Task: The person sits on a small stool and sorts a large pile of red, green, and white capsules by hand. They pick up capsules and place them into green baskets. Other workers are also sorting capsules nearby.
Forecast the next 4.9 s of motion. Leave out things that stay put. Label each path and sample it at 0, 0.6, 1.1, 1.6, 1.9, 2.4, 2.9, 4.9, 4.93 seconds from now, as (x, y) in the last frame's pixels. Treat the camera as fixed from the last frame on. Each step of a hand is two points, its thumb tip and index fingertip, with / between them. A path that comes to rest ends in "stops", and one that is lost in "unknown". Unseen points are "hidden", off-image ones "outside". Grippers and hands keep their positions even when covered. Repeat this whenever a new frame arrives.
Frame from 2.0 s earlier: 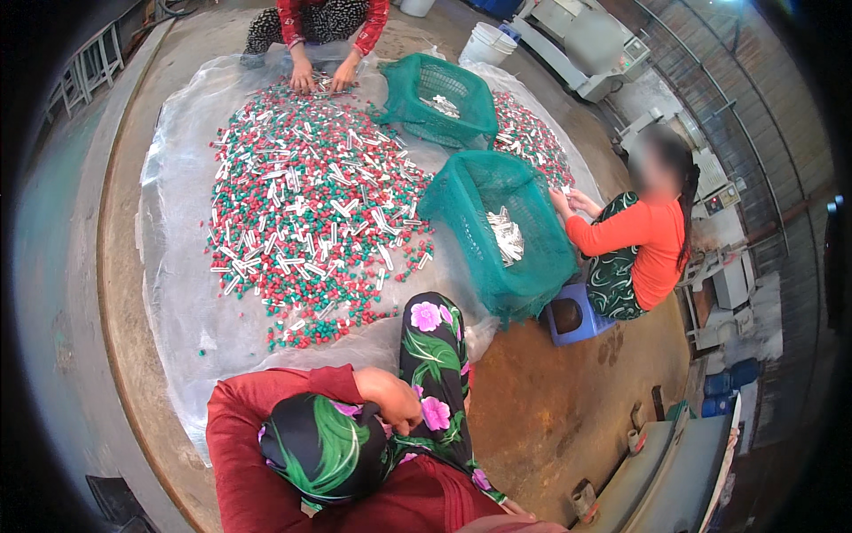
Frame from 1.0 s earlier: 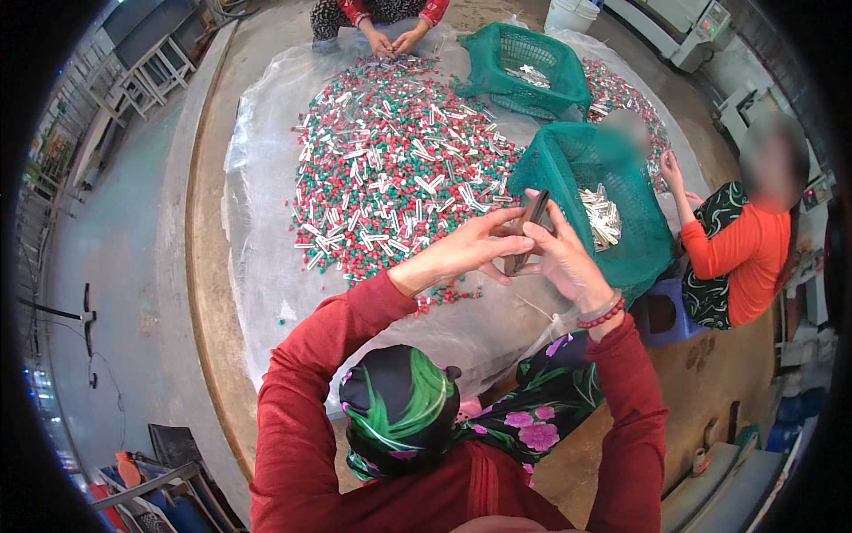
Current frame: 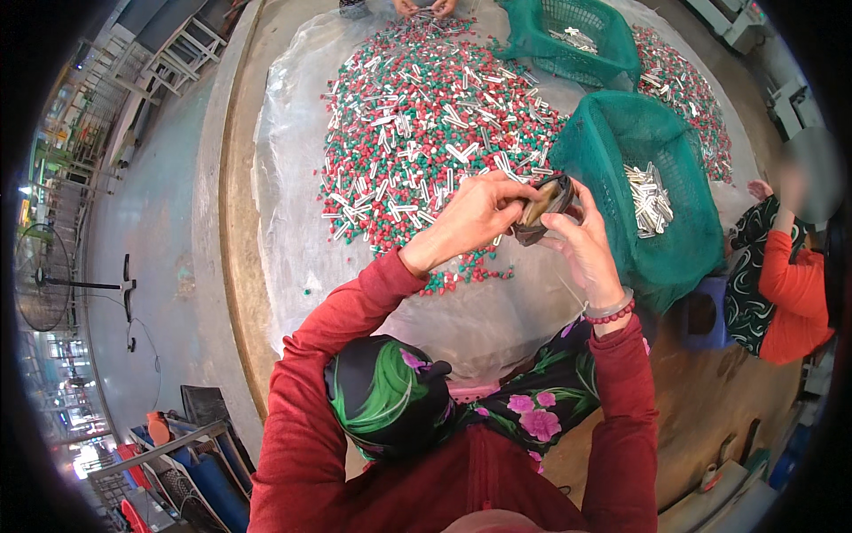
brown leather wallet: (546, 208) (559, 201) (597, 200) (641, 233) (656, 236) (650, 245) (657, 243) (609, 419) (600, 436)
yellowish banknote: hidden hidden (598, 179) (673, 215) (723, 222) (777, 250) hidden hidden hidden
left hand: (517, 209)/(537, 199) (539, 204)/(529, 185) (579, 179)/(576, 167) (669, 191)/(671, 184) (729, 191)/(725, 181) (779, 227)/(778, 219) (663, 245)/(673, 217) (555, 439)/(584, 438) (540, 445)/(566, 444)
right hand: (550, 215)/(558, 179) (545, 217)/(578, 181) (596, 202)/(613, 179) (661, 218)/(659, 219) (686, 236)/(673, 225) (674, 232)/(667, 228) (670, 231)/(665, 225) (645, 426)/(637, 367) (625, 447)/(627, 392)

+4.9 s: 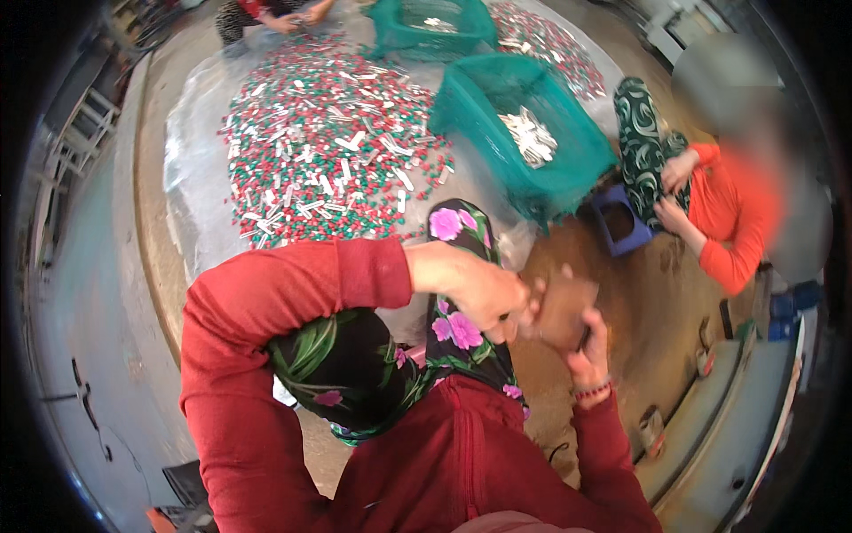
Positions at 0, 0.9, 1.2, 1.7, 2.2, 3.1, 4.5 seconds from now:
brown leather wallet: (563, 312) hidden hidden hidden (549, 430) hidden hidden
left hand: (509, 332)/(534, 326) (473, 300)/(471, 298) (467, 331)/(469, 326) (529, 430)/(533, 427) (540, 421)/(573, 400) (502, 431)/(494, 422) (525, 451)/(527, 444)
right hand: (594, 315)/(572, 275) (532, 428)/(523, 403) (516, 440)/(520, 410) (524, 417)/(529, 407) (529, 427)/(538, 414) (512, 422)/(525, 406) (526, 425)/(529, 414)

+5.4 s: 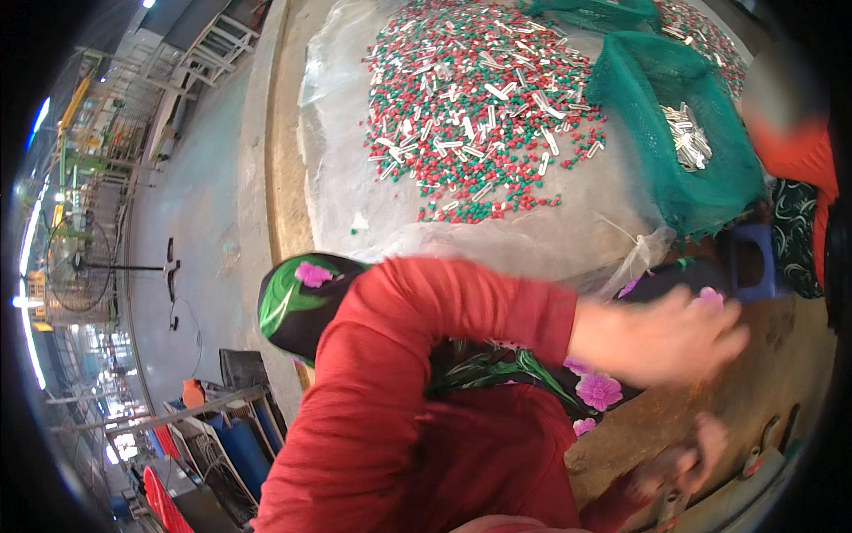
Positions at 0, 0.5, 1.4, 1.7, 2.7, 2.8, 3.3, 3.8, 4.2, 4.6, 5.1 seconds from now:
handful of silver metal clips: hidden hidden hidden hidden (566, 152) (565, 151) (565, 190) (570, 174) (592, 167) (643, 149) (691, 133)
handful of silver metal clips: hidden hidden hidden hidden (427, 120) (441, 108) (498, 137) (544, 154) (562, 142) hidden hidden
left hand: (699, 374)/(721, 343) (497, 77)/(499, 70) (461, 180)/(459, 169) (429, 194)/(430, 202) (430, 122)/(435, 117) (452, 113)/(454, 114) (503, 149)/(488, 154) (541, 161)/(543, 173) (550, 152)/(550, 159) (622, 163)/(624, 148) (644, 150)/(667, 133)
right hand: (688, 458)/(705, 431) (617, 103)/(606, 85) (592, 160)/(596, 148) (583, 149)/(585, 150) (558, 156)/(563, 146) (560, 153)/(565, 148) (566, 169)/(563, 173) (556, 172)/(553, 162) (593, 158)/(584, 153) (624, 162)/(610, 155) (710, 128)/(698, 112)

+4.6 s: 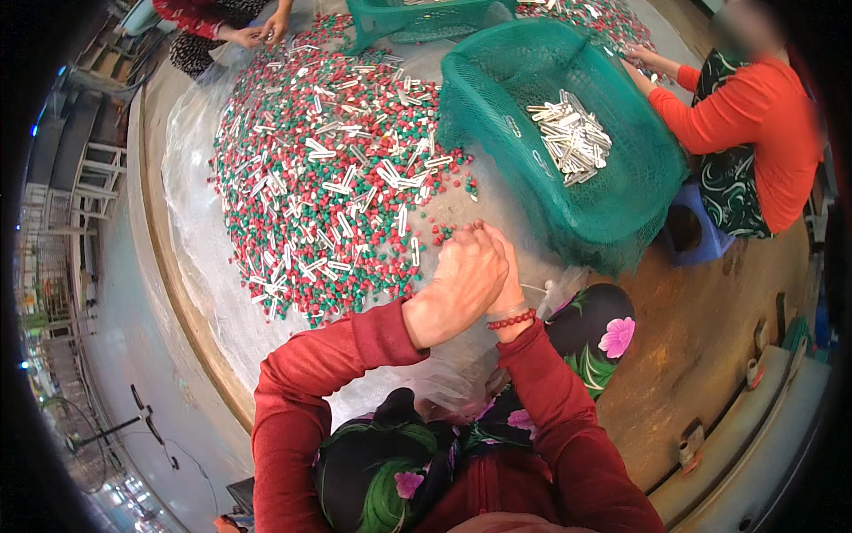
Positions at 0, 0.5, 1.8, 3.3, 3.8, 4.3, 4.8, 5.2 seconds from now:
handful of silver metal clips: (509, 219) (569, 160) hidden hidden hidden hidden hidden hidden
silver metal clip: hidden hidden hidden hidden hidden (585, 127) (484, 223) hidden
left hand: (485, 256)/(483, 234) (501, 266)/(529, 236) (433, 273)/(438, 245) (317, 269)/(318, 253) (331, 257)/(331, 243) (331, 265)/(331, 249) (471, 260)/(452, 247) (500, 248)/(487, 220)
right hand: (492, 229)/(474, 225) (594, 139)/(573, 130) (574, 156)/(571, 143) (588, 119)/(596, 105) (603, 99)/(596, 105) (579, 126)/(581, 119) (480, 239)/(483, 216) (528, 191)/(490, 196)

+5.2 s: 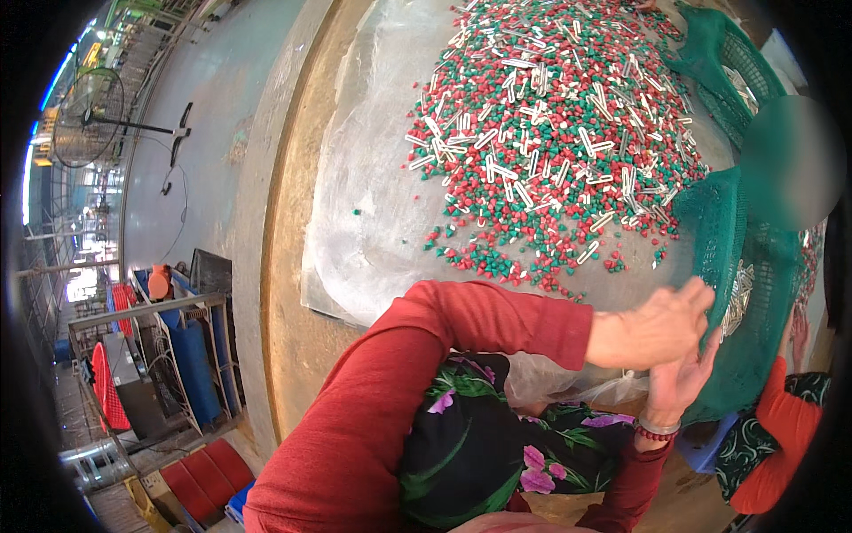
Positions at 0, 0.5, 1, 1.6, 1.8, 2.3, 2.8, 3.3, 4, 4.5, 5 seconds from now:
handful of silver metal clips: hidden hidden hidden hidden (548, 228) (525, 163) (542, 183) (556, 201) (533, 168) (507, 169) (529, 151)
handful of silver metal clips: hidden hidden hidden hidden hidden hidden (588, 228) (593, 239) (602, 260) (612, 287) (601, 294)
left hand: (688, 347)/(703, 325) (520, 195)/(533, 188) (539, 204)/(530, 196) (544, 228)/(546, 216) (547, 231)/(539, 214) (530, 144)/(527, 168) (572, 178)/(559, 170) (579, 205)/(569, 221) (532, 151)/(536, 158) (519, 145)/(523, 154) (550, 155)/(534, 165)
right hand: (721, 329)/(703, 303) (750, 353)/(750, 343) (598, 267)/(592, 254) (614, 230)/(610, 214) (608, 229)/(605, 218) (590, 185)/(584, 168) (607, 220)/(597, 212) (596, 239)/(599, 226) (618, 249)/(612, 242) (628, 263)/(616, 265) (612, 275)/(608, 277)

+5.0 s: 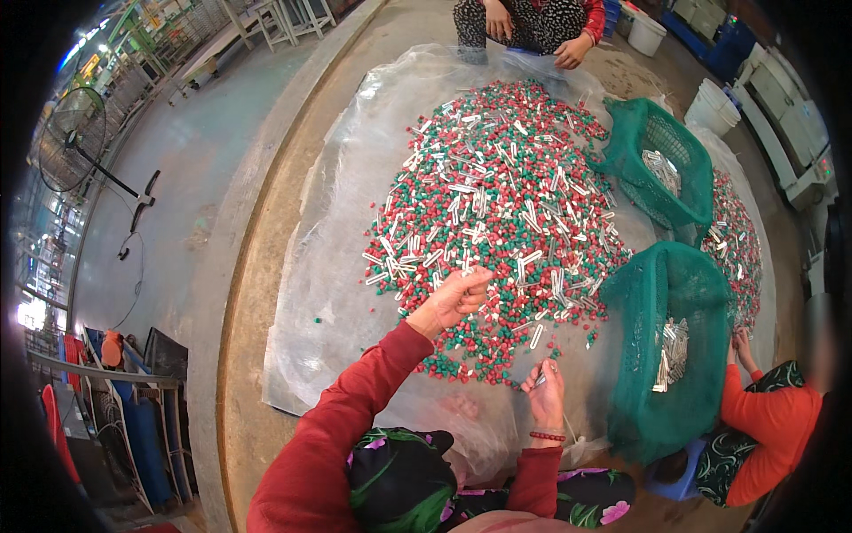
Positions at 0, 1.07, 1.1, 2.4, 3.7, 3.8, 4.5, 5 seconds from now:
handful of silver metal clips: (469, 272) (506, 297) (512, 305) (454, 286) (455, 291) (455, 292) (483, 290) hidden
handful of silver metal clips: (539, 380) (535, 384) (538, 381) (548, 307) (534, 330) (532, 307) (533, 359) (585, 314)
left hand: (486, 273)/(473, 283) (523, 305)/(517, 311) (524, 313)/(517, 312) (456, 274)/(460, 284) (449, 305)/(448, 296) (458, 300)/(452, 295) (487, 298)/(482, 292) (457, 311)/(456, 300)
right hand: (547, 362)/(543, 365) (544, 366)/(539, 369) (543, 365)/(539, 369) (545, 290)/(545, 288) (535, 309)/(526, 317) (521, 303)/(519, 307) (531, 343)/(529, 342) (574, 303)/(574, 312)

